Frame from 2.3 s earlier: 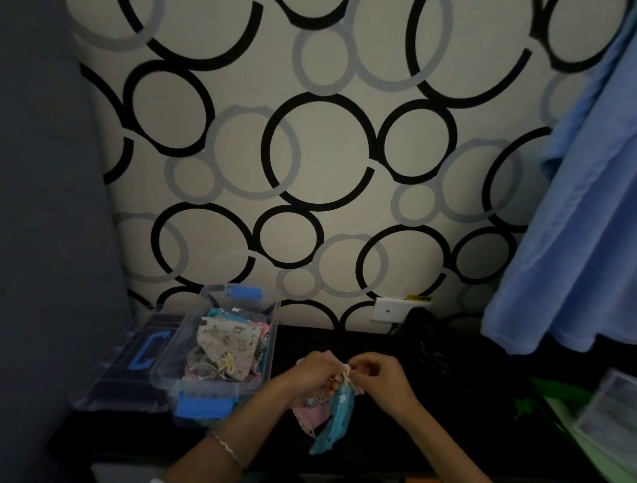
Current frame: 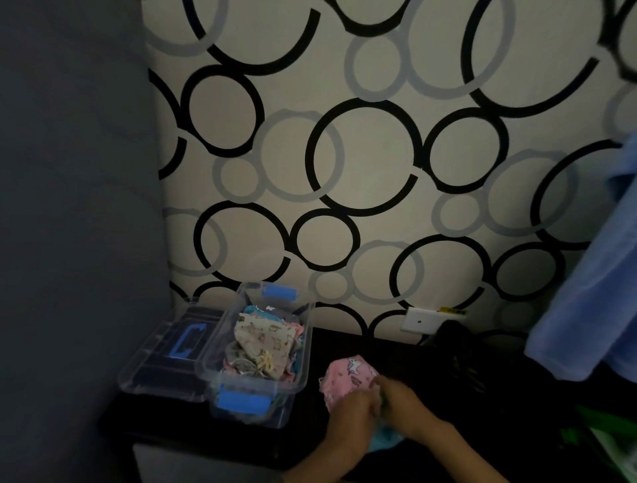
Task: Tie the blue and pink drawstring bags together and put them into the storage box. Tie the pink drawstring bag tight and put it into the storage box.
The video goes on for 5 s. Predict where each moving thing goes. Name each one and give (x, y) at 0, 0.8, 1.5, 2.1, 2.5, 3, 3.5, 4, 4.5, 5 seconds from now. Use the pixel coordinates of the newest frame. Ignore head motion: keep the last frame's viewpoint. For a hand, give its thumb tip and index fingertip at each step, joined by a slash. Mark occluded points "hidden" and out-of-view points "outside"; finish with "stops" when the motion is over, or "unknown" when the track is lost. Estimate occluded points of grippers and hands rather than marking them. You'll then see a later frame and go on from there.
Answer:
blue drawstring bag: (385, 435) (267, 323) (270, 334) stops
pink drawstring bag: (348, 380) (348, 380) (358, 380) (410, 397) (408, 401) (430, 431) (421, 428) (404, 428) (405, 431) (379, 410)
left hand: (366, 410)/(372, 411) (246, 316)/(251, 292) (332, 346)/(344, 330) (362, 380)/(360, 370) (367, 361)/(359, 378) (388, 344)/(395, 369) (392, 345)/(400, 358) (405, 381)/(404, 391) (394, 364)/(379, 377) (384, 347)/(380, 356)
right hand: (379, 401)/(369, 389) (266, 335)/(269, 347) (331, 414)/(341, 406) (412, 377)/(411, 389) (455, 383)/(451, 393) (383, 361)/(376, 374) (391, 355)/(391, 376) (392, 347)/(383, 361) (388, 377)/(379, 380) (377, 359)/(372, 362)

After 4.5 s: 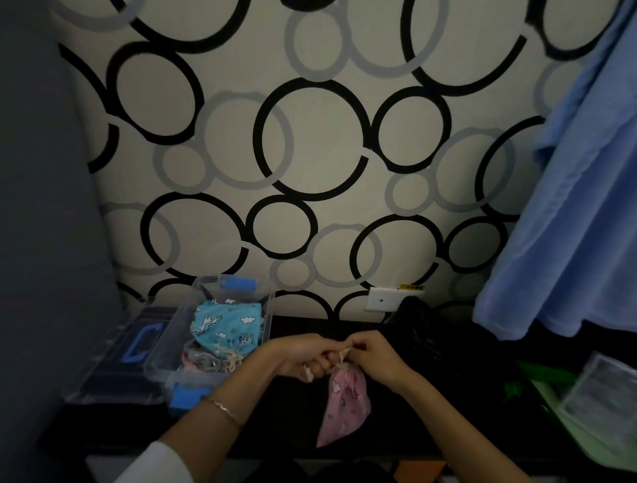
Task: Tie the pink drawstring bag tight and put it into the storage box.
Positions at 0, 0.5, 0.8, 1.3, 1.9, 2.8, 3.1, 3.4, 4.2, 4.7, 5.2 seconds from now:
pink drawstring bag: (344, 405) (321, 389) (334, 398) (332, 398) (324, 395) (278, 376) (305, 395) (330, 398) (334, 395) (334, 393) (328, 391)
left hand: (349, 343)/(334, 357) (340, 328)/(337, 337) (335, 324)/(334, 336) (339, 329)/(334, 346) (322, 350)/(321, 350) (352, 336)/(350, 347) (343, 330)/(342, 351) (335, 347)/(344, 351) (343, 354)/(343, 353) (344, 344)/(345, 350) (338, 344)/(337, 350)
right hand: (346, 356)/(338, 360) (334, 340)/(329, 343) (325, 338)/(323, 331) (336, 327)/(323, 332) (335, 350)/(334, 366) (340, 352)/(333, 363) (335, 343)/(325, 352) (339, 345)/(332, 352) (342, 343)/(339, 346) (342, 349)/(345, 344) (337, 344)/(332, 350)

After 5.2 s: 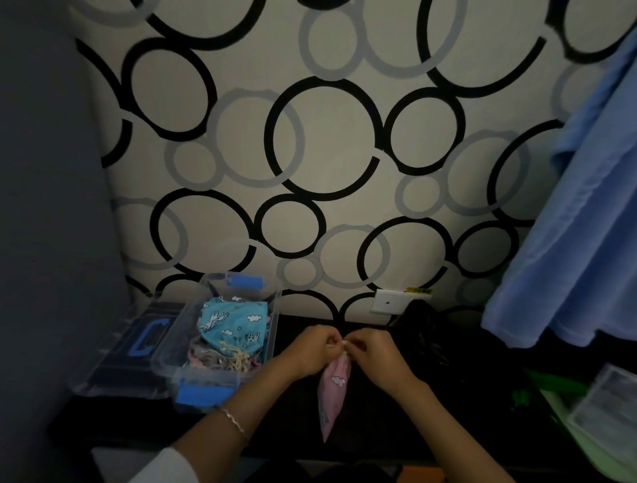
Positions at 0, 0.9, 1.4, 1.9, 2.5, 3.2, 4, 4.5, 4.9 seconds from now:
pink drawstring bag: (333, 392) (325, 381) (330, 384) (331, 388) (333, 393) (333, 397) (332, 401) (333, 395) (333, 392)
left hand: (344, 345)/(343, 352) (339, 338)/(340, 347) (323, 335)/(324, 335) (335, 346)/(337, 344) (343, 347)/(347, 337) (341, 358)/(334, 336) (335, 367)/(336, 340) (343, 354)/(341, 350) (343, 340)/(340, 350)
right hand: (344, 346)/(338, 351) (338, 341)/(344, 348) (355, 351)/(354, 356) (341, 349)/(339, 357) (343, 345)/(348, 359) (341, 362)/(340, 351) (337, 365)/(332, 364) (341, 354)/(341, 366) (343, 343)/(333, 349)

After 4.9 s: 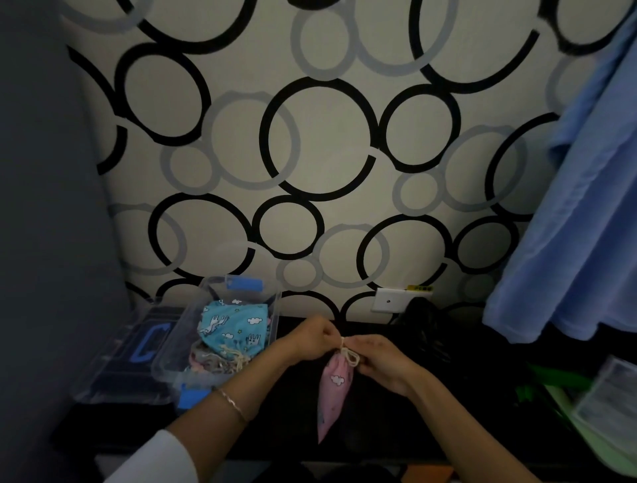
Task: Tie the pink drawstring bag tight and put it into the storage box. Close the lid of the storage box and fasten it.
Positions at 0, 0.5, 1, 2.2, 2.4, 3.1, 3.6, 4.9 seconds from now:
pink drawstring bag: (334, 392) (342, 390) (342, 396) (186, 296) (176, 303) (137, 328) (174, 342) (174, 342)
clear lid with blue handle: (132, 355) (132, 355) (132, 355) (132, 355) (132, 355) (132, 355) (139, 355) (221, 327)
left hand: (344, 340)/(341, 351) (346, 347)/(348, 350) (343, 353)/(346, 354) (239, 286)/(256, 297) (223, 310)/(215, 295) (202, 309)/(204, 315) (124, 377)/(110, 362) (289, 376)/(268, 327)
right hand: (343, 343)/(334, 350) (343, 343)/(343, 343) (361, 343)/(359, 350) (233, 330)/(238, 312) (233, 322)/(236, 337) (238, 345)/(234, 325) (256, 338)/(254, 319) (272, 317)/(270, 319)

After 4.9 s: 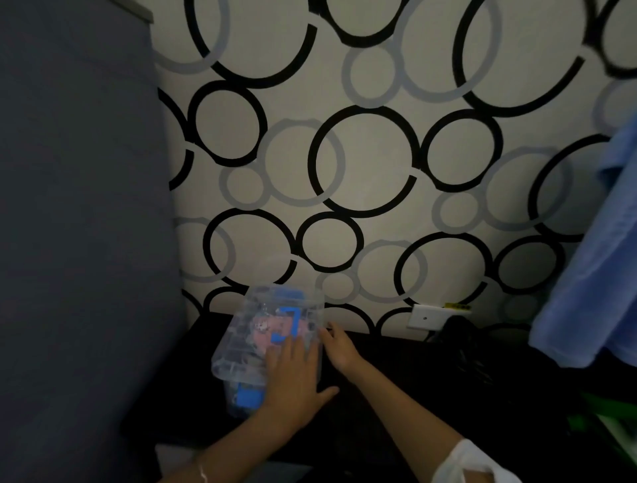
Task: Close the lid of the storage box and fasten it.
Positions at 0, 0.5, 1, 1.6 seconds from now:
clear storage box with blue latches: (274, 359) (302, 363) (315, 365) (349, 371)
clear lid with blue handle: (271, 333) (301, 338) (317, 337) (350, 344)
left hand: (335, 384)/(315, 335) (271, 383)/(294, 352) (270, 334)/(257, 331) (296, 337)/(284, 324)
right hand: (318, 326)/(314, 328) (377, 309)/(397, 302) (368, 345)/(372, 349) (410, 361)/(413, 347)

